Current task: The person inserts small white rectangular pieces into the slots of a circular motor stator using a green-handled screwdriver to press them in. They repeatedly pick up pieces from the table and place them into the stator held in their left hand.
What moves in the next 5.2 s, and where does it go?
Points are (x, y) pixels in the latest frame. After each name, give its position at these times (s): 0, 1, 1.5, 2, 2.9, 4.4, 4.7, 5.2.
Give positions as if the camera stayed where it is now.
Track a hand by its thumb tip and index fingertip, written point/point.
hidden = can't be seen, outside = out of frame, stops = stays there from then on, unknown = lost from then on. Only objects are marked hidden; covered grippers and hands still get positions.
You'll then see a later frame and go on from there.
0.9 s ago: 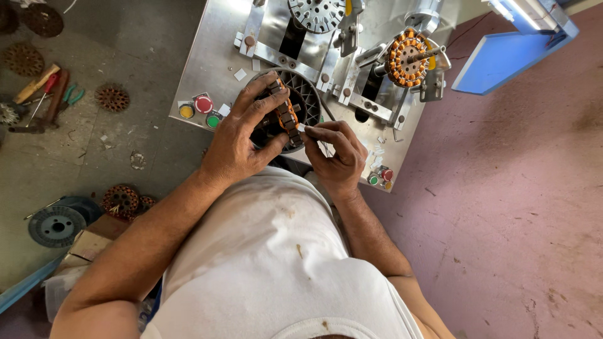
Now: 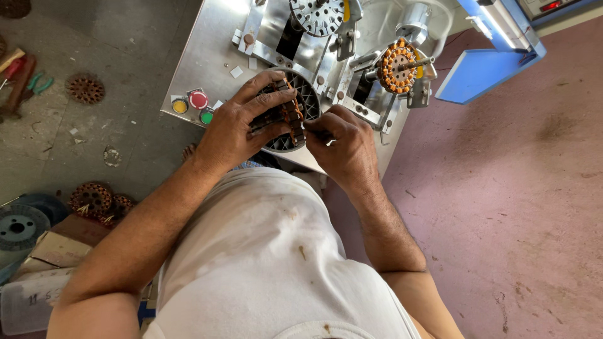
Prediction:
copper-wound motor stator: (292, 111) (285, 109) (277, 108) (279, 109) (286, 107) (282, 112) stops
green-handled screwdriver: hidden (310, 140) (310, 140) (310, 140) (313, 130) (326, 171) (337, 148) (337, 165)
left hand: (290, 135)/(294, 94) (286, 136)/(281, 85) (280, 135)/(269, 125) (278, 132)/(273, 123) (299, 151)/(281, 60) (281, 140)/(287, 93) (285, 143)/(286, 95) (286, 143)/(285, 94)
right hand: (310, 131)/(310, 128) (302, 130)/(300, 119) (296, 127)/(294, 118) (293, 126)/(300, 111) (314, 139)/(319, 130) (299, 145)/(318, 152) (303, 137)/(327, 133) (304, 144)/(326, 151)

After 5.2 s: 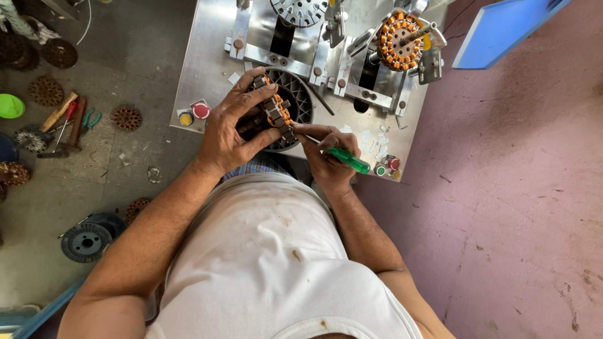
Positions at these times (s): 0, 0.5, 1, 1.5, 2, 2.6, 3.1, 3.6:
green-handled screwdriver: (338, 153) (344, 143) (315, 120) (313, 110) (320, 99) (315, 95) (324, 102) (318, 140)
left hand: (284, 138)/(275, 90) (288, 143)/(262, 90) (292, 144)/(271, 121) (291, 147)/(271, 124) (289, 147)/(266, 127) (286, 147)/(263, 129) (288, 144)/(266, 125) (294, 153)/(254, 96)
right hand: (304, 137)/(325, 141) (309, 132)/(331, 131) (291, 121)/(301, 108) (287, 115)/(300, 103) (292, 115)/(303, 94) (288, 114)/(303, 87) (292, 115)/(308, 97) (326, 157)/(325, 142)

